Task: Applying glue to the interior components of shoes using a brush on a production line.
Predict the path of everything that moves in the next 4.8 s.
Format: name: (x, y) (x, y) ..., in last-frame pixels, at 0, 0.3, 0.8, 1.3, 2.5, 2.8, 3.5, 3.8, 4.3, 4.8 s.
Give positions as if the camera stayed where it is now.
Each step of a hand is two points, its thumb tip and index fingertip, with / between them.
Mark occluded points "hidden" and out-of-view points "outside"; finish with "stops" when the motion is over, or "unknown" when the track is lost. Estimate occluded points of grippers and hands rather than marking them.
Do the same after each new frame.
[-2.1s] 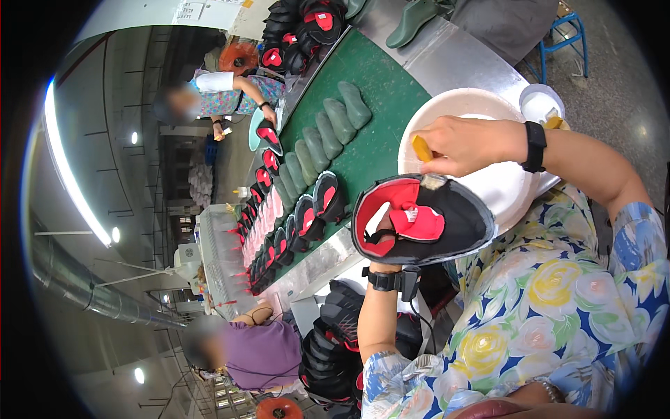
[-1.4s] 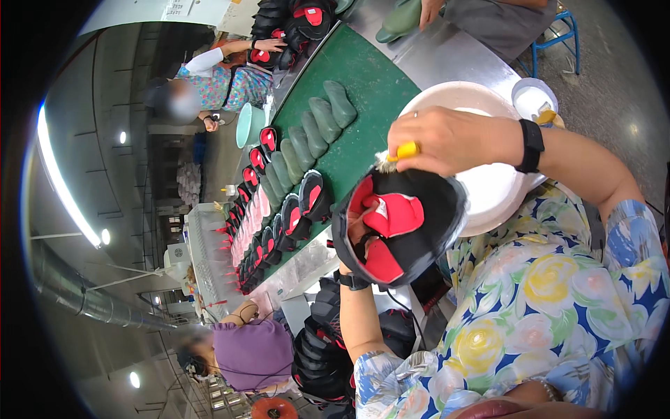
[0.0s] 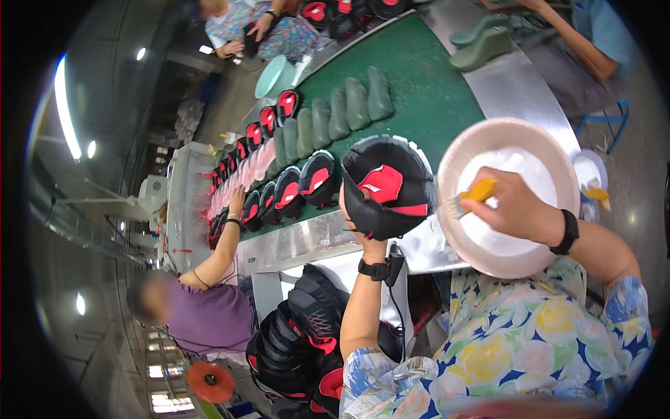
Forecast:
yellow-handled glue brush: (472, 196) (524, 179) (530, 184) (528, 214) (505, 195) (508, 190) (498, 196) (498, 145) (506, 147) (489, 171)
black and red shoe upper: (386, 186) (346, 168) (338, 180) stops
black and red shoe upper: (317, 304) (317, 304) (317, 304) (315, 303) (392, 233) (393, 235) (370, 240) (428, 237) (472, 207) (470, 192)
left hand: (371, 206)/(356, 193) (340, 182)/(332, 175) (328, 235)/(312, 224) (327, 283)/(328, 284) (389, 254)/(389, 243) (387, 247)/(385, 245) (325, 216)/(336, 208) (351, 190)/(351, 174) (392, 190)/(379, 165) (401, 193)/(375, 167)
right hand: (468, 209)/(478, 201) (523, 180)/(530, 177) (530, 182)/(534, 179) (527, 215)/(533, 210) (501, 203)/(505, 195) (505, 198)/(510, 191) (500, 211)/(497, 197) (495, 165)/(496, 152) (497, 158)/(511, 149) (483, 172)/(487, 172)

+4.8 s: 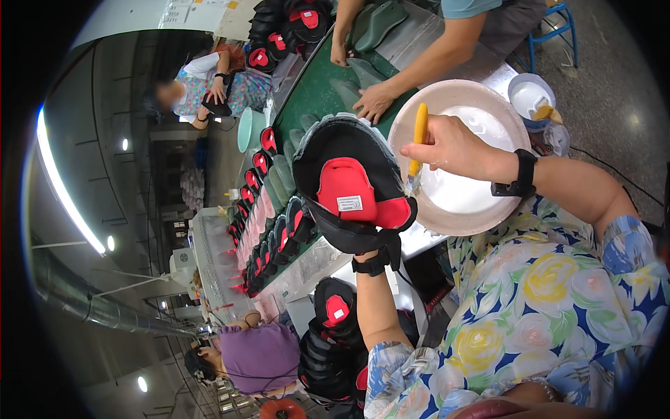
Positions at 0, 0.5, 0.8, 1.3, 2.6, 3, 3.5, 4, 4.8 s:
yellow-handled glue brush: (417, 147) (410, 140) (419, 146) (382, 209) (400, 156) (420, 172) (415, 217) (447, 133) (461, 145)
black and red shoe upper: (351, 186) (347, 180) (377, 200) (427, 236) (395, 227) (369, 209) (360, 209) (329, 212) (312, 202)
left hand: (345, 198)/(322, 184) (332, 199)/(302, 185) unknown
right hand: (406, 151)/(418, 147) (400, 143)/(411, 138) (407, 156)/(420, 151) (395, 216)/(385, 208) (404, 174)/(405, 153) (421, 191)/(424, 173) (419, 232)/(415, 216) (449, 134)/(448, 127) (464, 143)/(460, 138)

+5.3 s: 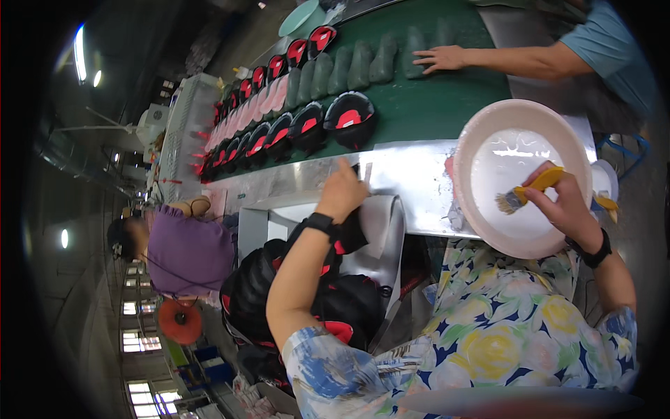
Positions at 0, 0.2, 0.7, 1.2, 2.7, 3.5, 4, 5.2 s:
yellow-handled glue brush: (530, 190) (530, 187) (494, 172) (541, 130) (549, 130) (527, 147) (521, 127) (541, 174)
black and red shoe upper: (347, 218) (382, 211) (391, 204) (435, 171) (438, 166) (471, 201) (465, 176) (357, 114)
left hand: (360, 183)/(343, 161) (398, 185)/(399, 167) (374, 219)/(399, 196) (390, 154)/(387, 126) (402, 145)/(402, 123) (443, 167)/(448, 155) (437, 145)/(437, 130) (310, 223)/(290, 201)
right hand: (530, 191)/(532, 184) (528, 192)/(532, 182) (488, 182)/(494, 174) (538, 141)/(540, 132) (545, 138)/(545, 128) (527, 163)/(533, 153) (513, 149)/(521, 129) (543, 175)/(544, 169)

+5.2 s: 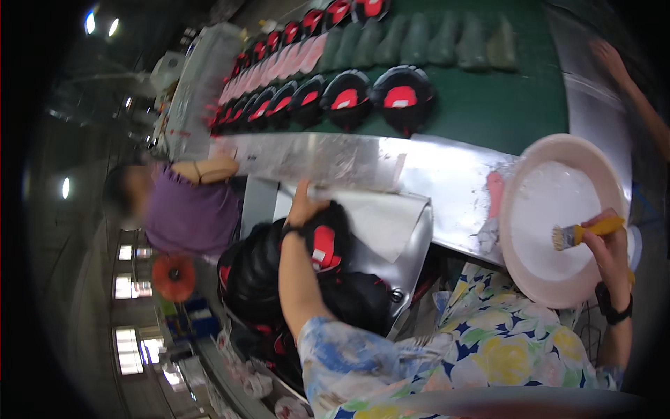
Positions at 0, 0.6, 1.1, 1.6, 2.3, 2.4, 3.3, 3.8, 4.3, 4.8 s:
yellow-handled glue brush: (586, 231) (570, 245) (552, 210) (598, 198) (615, 185) (603, 188) (610, 235) (584, 212) (575, 239) (599, 190)
black and red shoe upper: (322, 239) (390, 224) (427, 222) (468, 211) (618, 250) (603, 226) (574, 297) (594, 309) (604, 306) (556, 195)
left hand: (327, 203)/(309, 176) (405, 172)/(385, 153) (407, 242)/(434, 217) (409, 157)/(411, 139) (503, 147)/(499, 126) (486, 136)/(464, 102) (491, 223)/(502, 201) (507, 228)/(521, 209) (500, 192)/(505, 181) (446, 142)/(446, 123)
right hand: (587, 235)/(590, 228) (565, 253)/(571, 244) (546, 217)/(554, 212) (594, 207)/(598, 200) (613, 186)/(616, 183) (605, 188)/(600, 187) (598, 251)/(609, 236) (578, 222)/(586, 210) (574, 245)/(579, 241) (589, 199)/(599, 193)

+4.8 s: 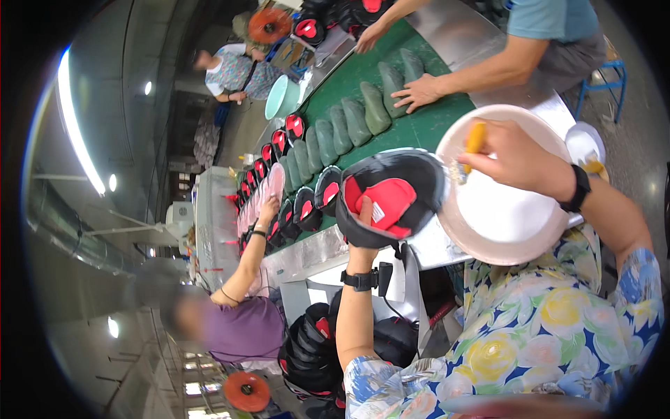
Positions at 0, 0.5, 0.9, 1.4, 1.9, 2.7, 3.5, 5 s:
yellow-handled glue brush: (471, 149) (517, 171) (526, 171) (496, 200) (501, 168) (470, 152) (474, 163) (473, 190)
black and red shoe upper: (390, 199) (336, 176) (336, 196) stops
black and red shoe upper: (346, 329) (346, 329) (346, 329) (318, 312) (384, 284) (444, 250) (506, 219) (441, 251)
left hand: (370, 204)/(367, 190) (367, 184)/(338, 176) (339, 246)/(323, 238) (349, 291)/(338, 281) (385, 290)/(396, 263) (368, 215)/(362, 191) (393, 209)/(370, 182) (387, 234)/(370, 218)
right hand: (464, 165)/(476, 151) (520, 172)/(524, 166) (528, 169)/(530, 164) (494, 205)/(499, 196) (497, 174)/(503, 169) (472, 167)/(471, 153) (467, 162)/(478, 163) (470, 198)/(477, 187)

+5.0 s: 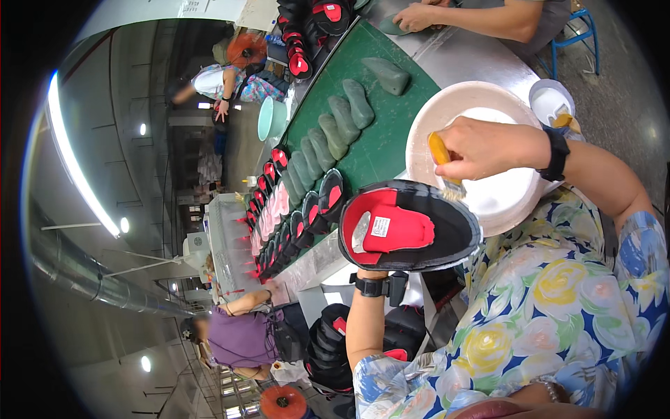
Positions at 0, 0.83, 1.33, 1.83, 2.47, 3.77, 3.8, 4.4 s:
yellow-handled glue brush: (444, 164) (431, 158) (431, 203) (506, 138) (513, 120) (492, 149) (491, 147) (484, 132)
black and red shoe upper: (409, 226) (387, 218) (375, 205) (356, 178) (342, 179) stops
black and red shoe upper: (335, 325) (335, 325) (335, 325) (335, 325) (335, 325) (373, 289) (371, 289) (370, 234)
left hand: (380, 223)/(360, 209) (372, 234)/(360, 220) (382, 226)/(370, 213) (360, 194)/(352, 189) (327, 262)/(311, 257) (363, 303)/(362, 284) (350, 304)/(347, 286) (343, 243)/(347, 233)
right hand: (441, 173)/(448, 161) (425, 170)/(439, 156) (435, 213)/(430, 200) (509, 137)/(510, 132) (517, 112)/(516, 112) (488, 153)/(497, 147) (487, 152)/(497, 145) (486, 146)/(486, 134)

